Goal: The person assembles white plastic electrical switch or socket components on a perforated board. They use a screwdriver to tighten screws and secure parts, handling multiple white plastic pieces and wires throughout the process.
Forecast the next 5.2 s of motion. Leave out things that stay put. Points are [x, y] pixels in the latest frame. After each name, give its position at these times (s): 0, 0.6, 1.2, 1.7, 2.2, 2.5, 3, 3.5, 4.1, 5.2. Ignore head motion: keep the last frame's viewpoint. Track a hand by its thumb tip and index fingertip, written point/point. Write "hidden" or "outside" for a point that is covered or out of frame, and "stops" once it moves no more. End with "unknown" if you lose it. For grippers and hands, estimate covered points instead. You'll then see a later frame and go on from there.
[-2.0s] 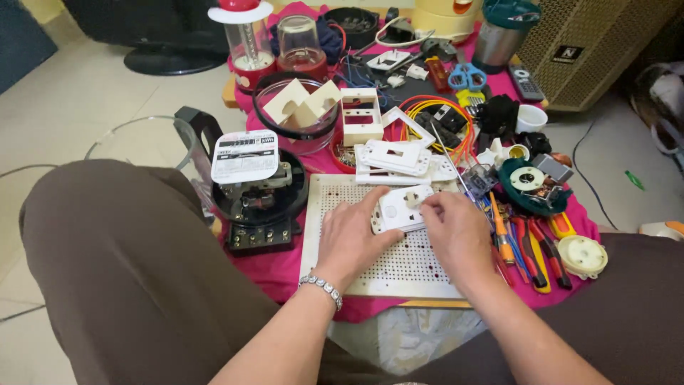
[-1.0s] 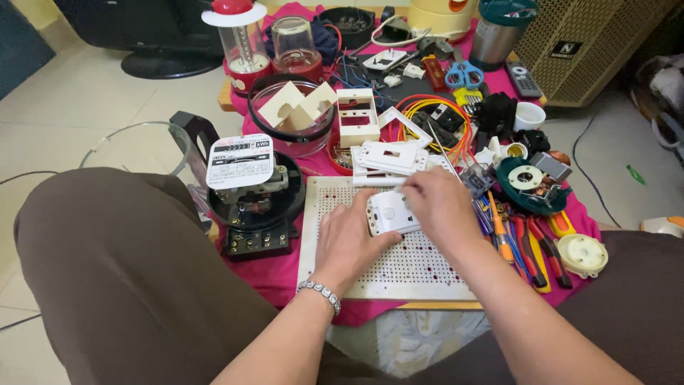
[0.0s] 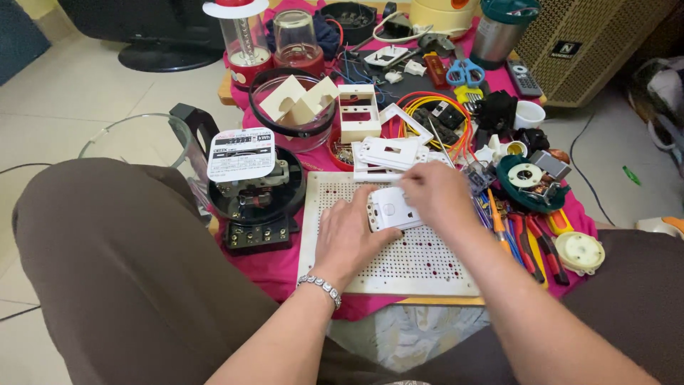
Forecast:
small white wipe: [395, 184] [387, 184] [379, 185] [383, 189] [387, 193] [393, 213] [396, 224] [399, 208] [403, 189] [435, 206]
right hand: [405, 186]/[403, 183] [383, 183]/[381, 188] [387, 186]/[385, 182] [395, 203]/[388, 196] [397, 194]/[394, 187] [398, 217]/[399, 211] [404, 232]/[404, 227] [409, 202]/[406, 193] [406, 193]/[406, 185] [438, 212]/[440, 208]

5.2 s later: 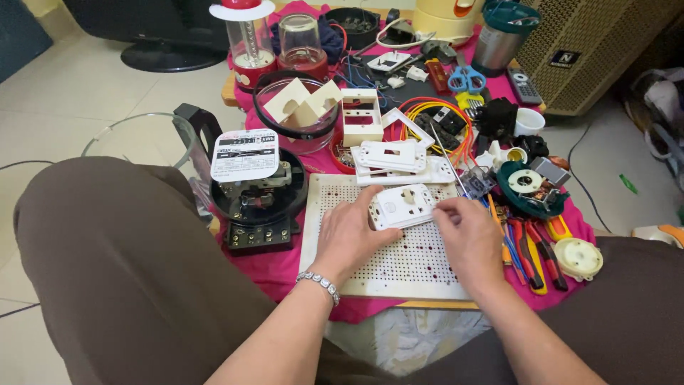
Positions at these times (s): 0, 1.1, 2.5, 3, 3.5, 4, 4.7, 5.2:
left hand: [399, 234]/[375, 191] [392, 234]/[372, 189] [397, 229]/[373, 189] [400, 223]/[373, 192] [399, 222]/[371, 192] [401, 222]/[371, 194] [374, 207]/[371, 190] [373, 208]/[372, 190]
right hand: [438, 216]/[439, 211] [422, 221]/[425, 220] [437, 224]/[436, 221] [429, 216]/[431, 216] [434, 210]/[437, 210] [428, 210]/[429, 211] [397, 232]/[397, 230] [378, 241]/[378, 238]

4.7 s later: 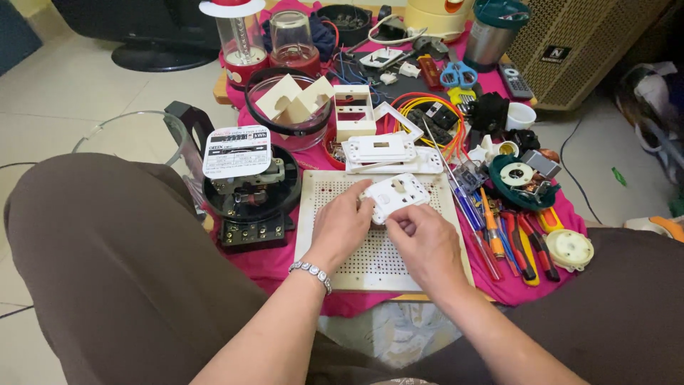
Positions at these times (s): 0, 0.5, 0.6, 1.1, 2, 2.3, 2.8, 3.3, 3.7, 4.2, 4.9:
small white wipe: hidden hidden hidden hidden [392, 203] [390, 206] [386, 210] [380, 223] hidden hidden hidden
right hand: [390, 226]/[390, 224] [371, 235]/[371, 233] [382, 224]/[382, 220] [382, 192]/[384, 190] [397, 197]/[399, 192] [393, 204]/[395, 199] [398, 221]/[397, 216] [384, 224]/[387, 222] [385, 213]/[388, 211] [374, 192]/[378, 189] [382, 200]/[380, 197]

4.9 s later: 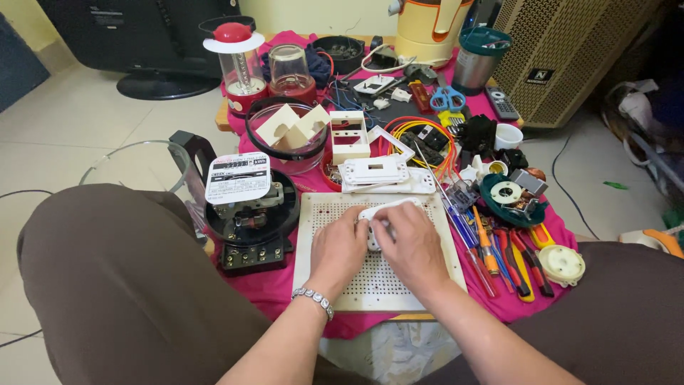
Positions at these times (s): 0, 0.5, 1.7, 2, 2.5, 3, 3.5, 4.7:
white plastic socket plate: [392, 221] [387, 203] [370, 215] [365, 215] [353, 214] stops
small white wipe: hidden hidden hidden [401, 217] [392, 217] hidden hidden [378, 229]
left hand: [359, 222]/[360, 211] [373, 220]/[365, 215] [397, 213]/[380, 222] [385, 212]/[378, 213] [370, 216]/[382, 218] [365, 213]/[373, 210] [365, 216]/[376, 222] [364, 220]/[371, 219]
right hand: [377, 222]/[376, 219] [385, 231]/[386, 226] [403, 220]/[407, 217] [395, 223]/[399, 211] [392, 223]/[394, 213] [385, 223]/[381, 219] [384, 219]/[382, 217] [385, 229]/[379, 232]

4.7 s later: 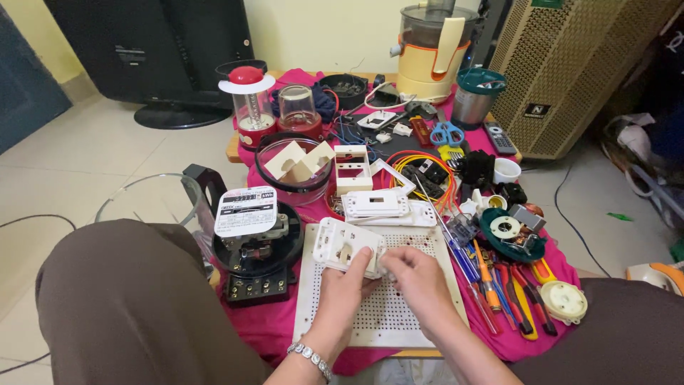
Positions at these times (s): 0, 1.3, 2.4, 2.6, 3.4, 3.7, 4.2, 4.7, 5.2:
white plastic socket plate: [349, 248] [348, 247] [349, 249] [352, 252] [362, 250] [356, 250] [366, 250] [363, 243] [348, 240]
small white wipe: [379, 262] [385, 256] [384, 264] [387, 261] [410, 254] hidden hidden hidden [375, 268]
left hand: [366, 253]/[372, 252] [364, 252]/[373, 249] [364, 254]/[369, 248] [370, 254]/[364, 257] [380, 251]/[376, 259] [374, 246]/[368, 251] [387, 253]/[380, 248] [382, 250]/[376, 243] [370, 235]/[365, 245]
right hand: [386, 262]/[380, 265] [390, 262]/[390, 256] [386, 275]/[382, 260] [389, 271]/[385, 254] [407, 255]/[408, 251] [392, 262]/[388, 249] [401, 257]/[408, 249] [397, 260]/[399, 256] [383, 263]/[380, 260]

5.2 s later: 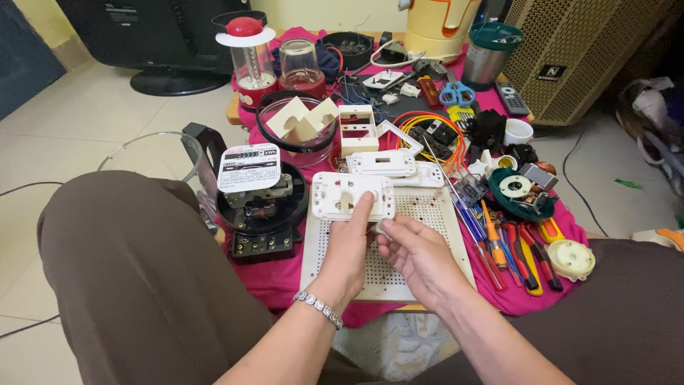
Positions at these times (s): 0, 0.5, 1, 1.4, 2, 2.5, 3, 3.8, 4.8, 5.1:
white plastic socket plate: [353, 197] [354, 199] [356, 201] [360, 207] [370, 206] [374, 207] [365, 200] [342, 203] [354, 211] [366, 216]
small white wipe: [379, 226] hidden hidden hidden hidden hidden hidden [389, 224] [399, 216] [406, 211]
left hand: [375, 190]/[370, 203] [375, 198]/[365, 201] [382, 199]/[382, 209] [389, 208]/[385, 212] [404, 220]/[393, 210] [405, 226]/[393, 219] [389, 210]/[394, 217] [356, 190]/[372, 193] [368, 196]/[374, 201] [378, 204]/[383, 208]
right hand: [388, 220]/[385, 218] [409, 220]/[414, 211] [394, 224]/[389, 213] [396, 222]/[399, 219] [407, 214]/[405, 216] [403, 222]/[399, 224] [390, 227]/[388, 227] [392, 229]/[390, 226] [401, 215]/[402, 213] [407, 212]/[405, 212]

